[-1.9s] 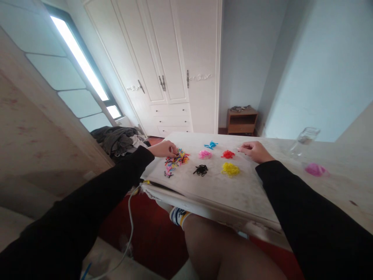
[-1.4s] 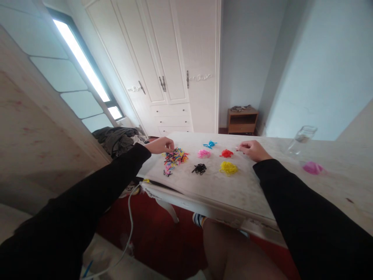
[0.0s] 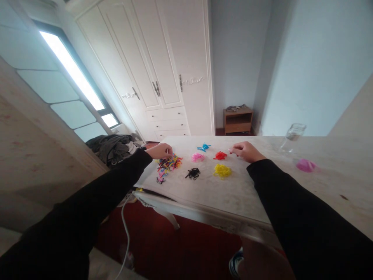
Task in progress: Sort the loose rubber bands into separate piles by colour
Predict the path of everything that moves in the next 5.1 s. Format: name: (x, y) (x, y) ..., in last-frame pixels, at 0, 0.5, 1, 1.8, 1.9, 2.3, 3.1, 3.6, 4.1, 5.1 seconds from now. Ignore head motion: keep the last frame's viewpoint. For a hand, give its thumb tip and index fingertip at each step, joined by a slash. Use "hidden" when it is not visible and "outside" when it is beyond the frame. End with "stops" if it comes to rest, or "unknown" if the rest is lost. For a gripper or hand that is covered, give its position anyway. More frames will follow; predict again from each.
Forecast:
yellow rubber band: hidden hidden hidden (181, 150) (193, 149) (209, 148) (207, 149) (208, 150) stops
left hand: (172, 156)/(170, 156) (173, 156)/(174, 154) (173, 155)/(171, 155) (186, 150)/(185, 149) (196, 148)/(194, 147) (210, 148)/(208, 147) stops
right hand: (229, 150)/(231, 155) (229, 151)/(231, 155) (228, 151)/(231, 156) (228, 149)/(232, 155) (228, 149)/(233, 154) (219, 149)/(220, 150) (217, 156)/(219, 157) (215, 160)/(213, 162) (213, 157)/(211, 157) (214, 154)/(211, 156)

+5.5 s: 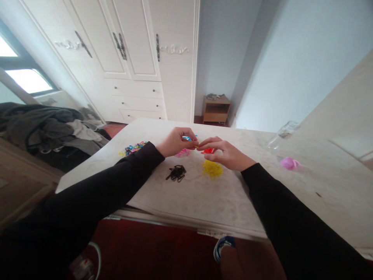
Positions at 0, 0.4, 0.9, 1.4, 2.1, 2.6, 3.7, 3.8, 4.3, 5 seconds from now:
yellow rubber band: (196, 147) (201, 152) (210, 159) hidden hidden hidden hidden hidden hidden hidden
blue rubber band: hidden hidden hidden (199, 144) (202, 141) (201, 143) (193, 137) hidden hidden hidden
left hand: (202, 145)/(194, 143) (201, 144)/(195, 141) (201, 146)/(195, 143) (201, 149)/(197, 143) (190, 144)/(192, 143) (186, 144)/(195, 144) (184, 135)/(185, 134) (183, 132)/(184, 131) (168, 115)/(167, 111) (131, 190)/(131, 185)
right hand: (203, 157)/(196, 153) (208, 147)/(205, 153) (208, 151)/(215, 163) (207, 154)/(199, 151) (210, 145)/(206, 147) (208, 147)/(205, 149) (207, 150)/(205, 151) (208, 149)/(206, 150) (214, 147)/(213, 148) (213, 148)/(215, 151)

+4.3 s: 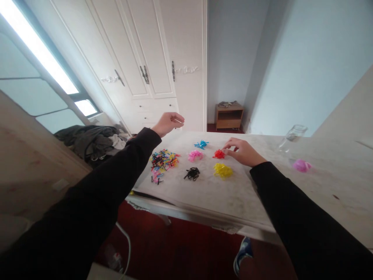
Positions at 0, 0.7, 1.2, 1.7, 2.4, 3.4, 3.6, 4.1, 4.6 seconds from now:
left hand: (184, 127)/(183, 123) (159, 185)/(158, 182) (162, 164)/(162, 165) (159, 168)/(158, 168) (163, 164)/(161, 166) (164, 164)/(162, 167) (163, 167)/(163, 168) (163, 163)/(161, 166) (163, 163)/(161, 164)
right hand: (223, 150)/(223, 152) (222, 152)/(225, 154) (225, 153)/(226, 155) (224, 154)/(226, 156) (224, 155)/(225, 156) (223, 158)/(224, 159) stops

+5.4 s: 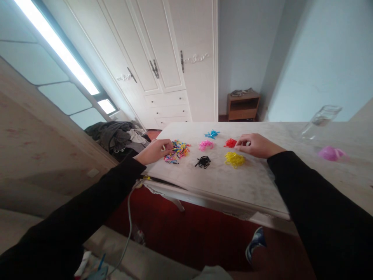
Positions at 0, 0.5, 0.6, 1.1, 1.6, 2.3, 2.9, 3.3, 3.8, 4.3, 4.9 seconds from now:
pink rubber band: hidden hidden hidden hidden hidden hidden (215, 135) (215, 135) (215, 136) (222, 127) (210, 137)
left hand: (174, 151)/(172, 151) (173, 147)/(173, 147) (174, 146)/(173, 147) (209, 135)/(206, 132) (212, 131)/(209, 127) (211, 131)/(212, 129) (213, 135)/(215, 135) (213, 136)/(215, 136) (213, 136)/(213, 137) (211, 136)/(209, 136) (207, 137)/(207, 138)
right hand: (235, 148)/(236, 149) (235, 148)/(236, 149) (235, 148)/(236, 149) (237, 141)/(238, 144) (228, 135)/(230, 136) (220, 130)/(221, 133) (215, 135)/(216, 138) (215, 135)/(217, 138) (216, 135)/(217, 138) (230, 125)/(229, 128) (227, 126)/(224, 127)

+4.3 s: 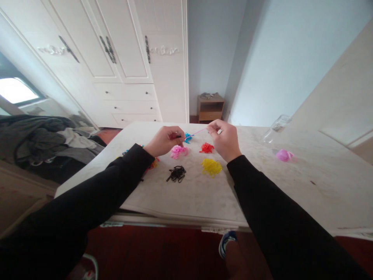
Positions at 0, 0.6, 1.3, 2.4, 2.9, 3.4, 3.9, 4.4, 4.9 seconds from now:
pink rubber band: (198, 131) (184, 142) (186, 148) hidden hidden hidden hidden hidden hidden
yellow rubber band: hidden hidden (188, 143) (193, 141) (198, 137) (209, 160) hidden hidden hidden
black rubber band: hidden hidden hidden (181, 149) (180, 147) (180, 147) (190, 144) stops
left hand: (186, 141)/(183, 142) (181, 142)/(181, 143) (186, 146)/(188, 145) (189, 145)/(185, 146) (188, 143)/(187, 142) (187, 140)/(187, 136) (193, 150)/(190, 139) (192, 148)/(190, 144) (192, 146)/(189, 147)
right hand: (207, 129)/(205, 132) (204, 131)/(200, 131) (196, 140)/(195, 142) (201, 135)/(201, 137) (201, 138)/(202, 140) (209, 156)/(211, 159) (191, 145)/(194, 148) (194, 143)/(196, 145) (194, 143)/(197, 146)

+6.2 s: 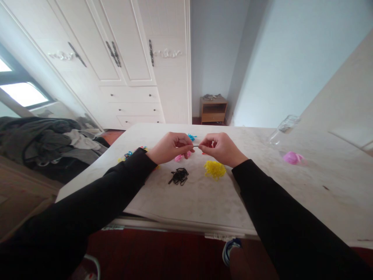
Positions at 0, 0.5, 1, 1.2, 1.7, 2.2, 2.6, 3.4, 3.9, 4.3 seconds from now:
pile of mixed-colour rubber bands: (128, 155) (128, 155) (128, 155) (128, 155) (128, 155) (128, 155) (142, 167) (141, 161) (140, 166) (131, 171)
black rubber band: (196, 145) (204, 135) (194, 145) (193, 143) (179, 171) hidden hidden hidden hidden hidden
left hand: (196, 148)/(192, 150) (192, 144)/(188, 147) (192, 147)/(189, 150) (191, 145)/(188, 148) (181, 170)/(176, 171) (148, 161)/(152, 154) (151, 167)/(154, 164) (147, 158)/(159, 148) (156, 163)/(164, 154) (143, 169)/(157, 157)
right hand: (200, 147)/(201, 151) (215, 130)/(217, 135) (214, 129)/(213, 135) (213, 130)/(211, 131) (216, 130)/(214, 119) (221, 129)/(221, 115) (223, 128)/(222, 115) stops

